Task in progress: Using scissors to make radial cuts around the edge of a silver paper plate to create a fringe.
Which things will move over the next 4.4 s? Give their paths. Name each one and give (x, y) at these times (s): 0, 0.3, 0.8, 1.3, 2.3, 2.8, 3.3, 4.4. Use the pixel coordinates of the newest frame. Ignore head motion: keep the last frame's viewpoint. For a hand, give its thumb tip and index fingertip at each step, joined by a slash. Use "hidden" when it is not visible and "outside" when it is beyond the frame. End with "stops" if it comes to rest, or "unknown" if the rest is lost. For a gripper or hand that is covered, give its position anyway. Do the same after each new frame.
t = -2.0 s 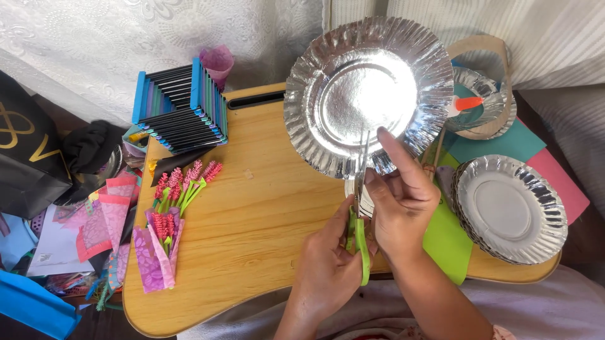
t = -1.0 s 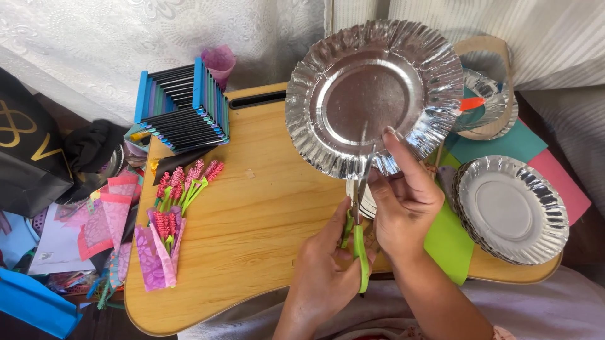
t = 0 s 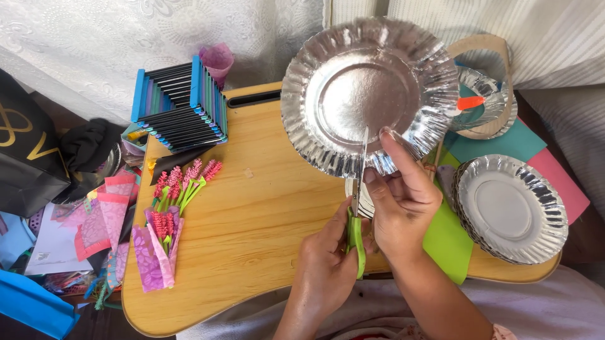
silver paper plate with fringed rim: (370, 97) (371, 98) (372, 100) (369, 105) (374, 98) (372, 101) (368, 109) (371, 112)
green-handled scissors: (356, 206) (356, 211) (353, 210) (352, 207) (352, 216) (351, 213) (349, 211) (344, 215)
left hand: (356, 245)/(350, 198) (363, 256)/(348, 201) (364, 255)/(344, 197) (361, 245)/(345, 198) (358, 260)/(339, 203) (357, 258)/(339, 199) (357, 253)/(336, 197) (357, 255)/(330, 199)
right hand: (368, 170)/(386, 136) (369, 172)/(390, 138) (366, 171)/(388, 140) (366, 171)/(389, 139) (372, 174)/(400, 140) (367, 176)/(391, 139) stops

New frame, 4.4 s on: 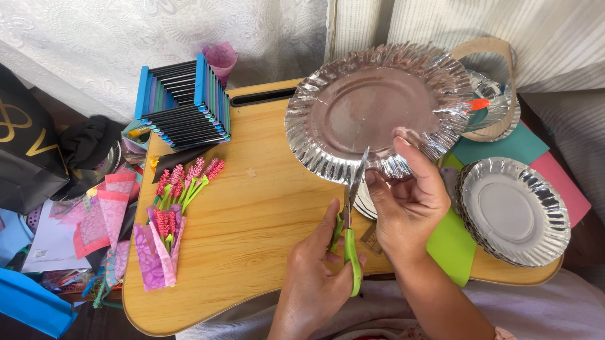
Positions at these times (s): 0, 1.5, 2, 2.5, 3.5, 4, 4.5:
silver paper plate with fringed rim: (377, 112) (371, 109) (363, 110) (361, 111) (333, 148) (342, 143) (339, 146)
green-handled scissors: (348, 215) (345, 210) (292, 219) (256, 204) (270, 210) stops
left hand: (362, 255)/(335, 199) (354, 249)/(338, 201) (299, 253)/(271, 212) (249, 244)/(233, 259) (279, 106)/(287, 128) (286, 91)/(293, 135) (288, 96)/(302, 125)
right hand: (370, 174)/(397, 144) (370, 174)/(396, 140) (362, 173)/(400, 128) (363, 168)/(409, 118) (357, 184)/(389, 119) (369, 172)/(379, 103) (351, 141)/(349, 112)

